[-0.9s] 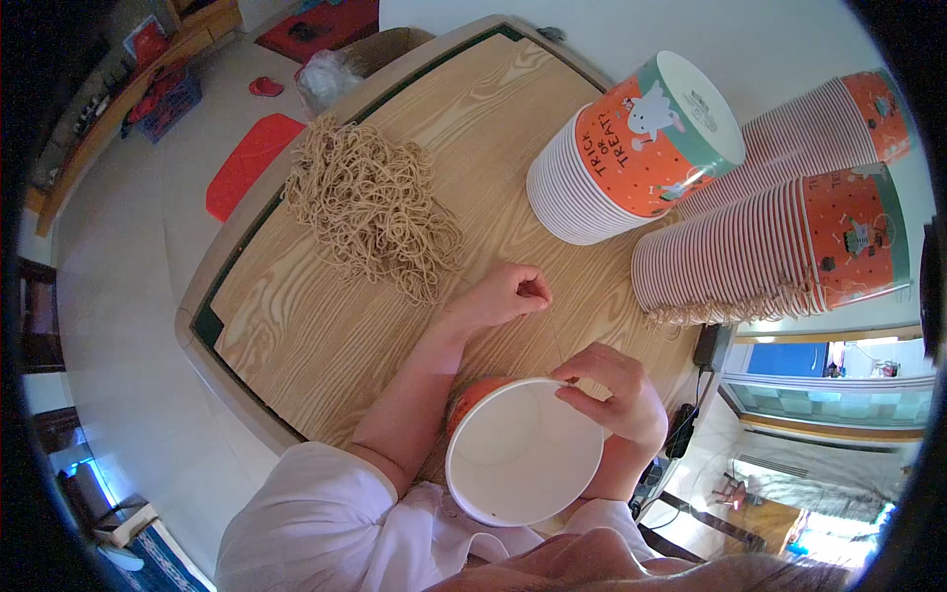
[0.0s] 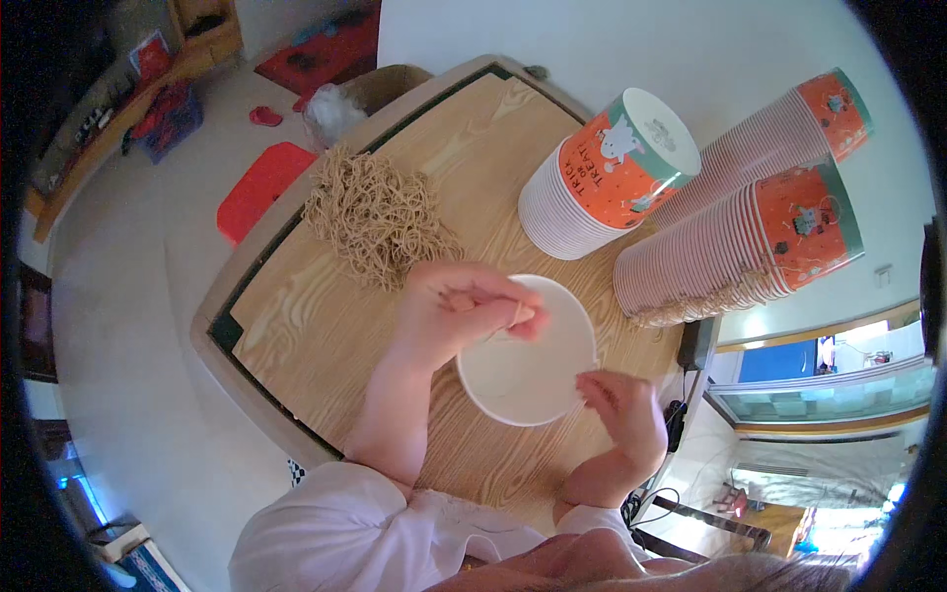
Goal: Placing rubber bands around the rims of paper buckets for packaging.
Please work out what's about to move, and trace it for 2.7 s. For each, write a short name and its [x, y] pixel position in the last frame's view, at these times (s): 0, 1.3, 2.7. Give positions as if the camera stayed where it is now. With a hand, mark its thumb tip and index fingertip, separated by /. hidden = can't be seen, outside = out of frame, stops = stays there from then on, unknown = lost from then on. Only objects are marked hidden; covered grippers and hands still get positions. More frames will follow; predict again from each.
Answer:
orange Halloween paper bucket with white interior: [525, 352] [493, 340] [535, 366]
thin tan band: [516, 315] [518, 363] [582, 351]
left hand: [515, 311]/[526, 302] [458, 302]/[452, 275] [574, 369]/[567, 354]
right hand: [592, 383]/[594, 369] [554, 322]/[557, 310] [582, 340]/[594, 339]

